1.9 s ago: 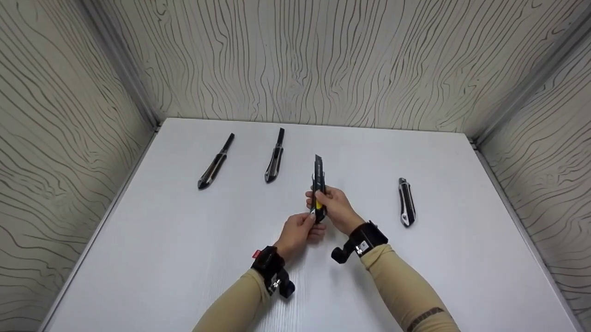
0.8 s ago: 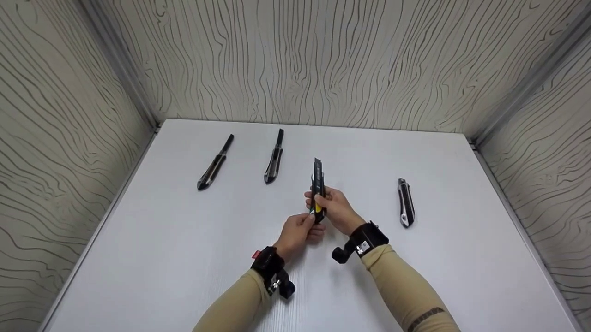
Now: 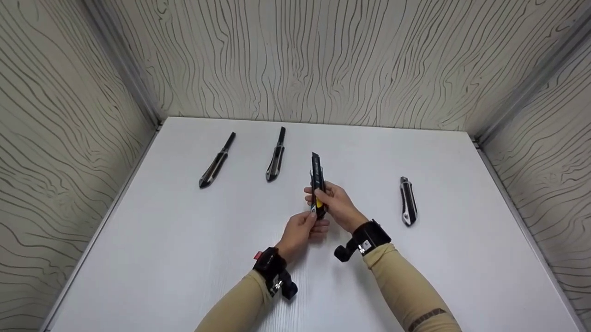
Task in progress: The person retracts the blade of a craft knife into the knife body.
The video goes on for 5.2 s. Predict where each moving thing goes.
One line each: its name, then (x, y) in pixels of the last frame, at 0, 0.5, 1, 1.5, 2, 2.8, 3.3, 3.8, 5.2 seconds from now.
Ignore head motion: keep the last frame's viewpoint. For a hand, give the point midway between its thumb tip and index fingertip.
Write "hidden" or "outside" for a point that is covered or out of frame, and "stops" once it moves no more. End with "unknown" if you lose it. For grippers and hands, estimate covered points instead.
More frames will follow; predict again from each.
black and yellow craft knife: (318, 186) (320, 187) (320, 188) (320, 189) (320, 189) (319, 190) (318, 191) (318, 190) (352, 194)
left hand: (327, 223) (327, 223) (326, 223) (328, 225) (328, 225) (327, 225) (326, 226) (325, 225) (359, 230)
right hand: (321, 195) (322, 198) (321, 199) (322, 201) (322, 203) (321, 204) (321, 204) (320, 205) (353, 211)

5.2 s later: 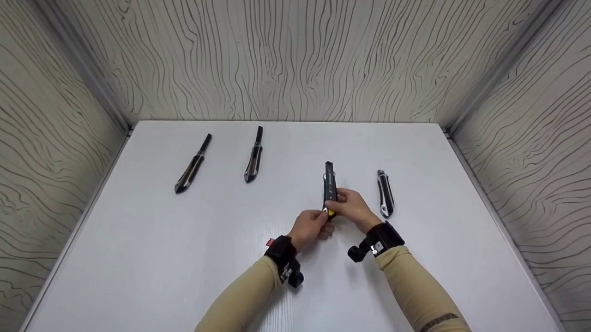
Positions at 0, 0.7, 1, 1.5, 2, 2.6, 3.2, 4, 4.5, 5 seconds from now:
black and yellow craft knife: (330, 190) (357, 191) (363, 192) stops
left hand: (339, 225) (360, 228) (357, 227) (341, 221) (326, 219) (306, 214) (260, 193) (258, 183) stops
right hand: (333, 207) (360, 207) (367, 206) (368, 204) (371, 209) (364, 199) (313, 196) (303, 200) stops

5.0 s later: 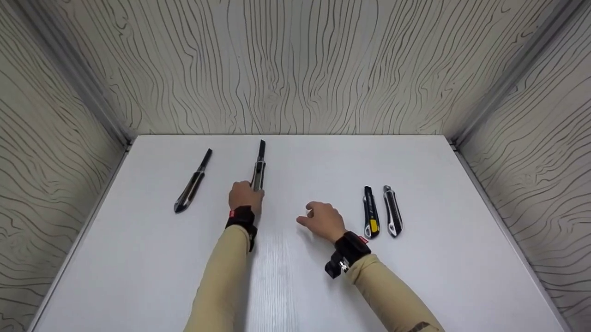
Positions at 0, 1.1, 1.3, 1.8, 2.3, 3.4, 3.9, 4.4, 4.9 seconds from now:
silver and black craft knife: (259, 173) (265, 181) (277, 188) (305, 203) (313, 211) (311, 214) (311, 219) stops
left hand: (265, 200) (274, 207) (284, 214) (310, 229) (317, 237) (316, 244) (319, 251) stops
right hand: (309, 222) (316, 216) (319, 213) (319, 206) (323, 208) (315, 208) stops

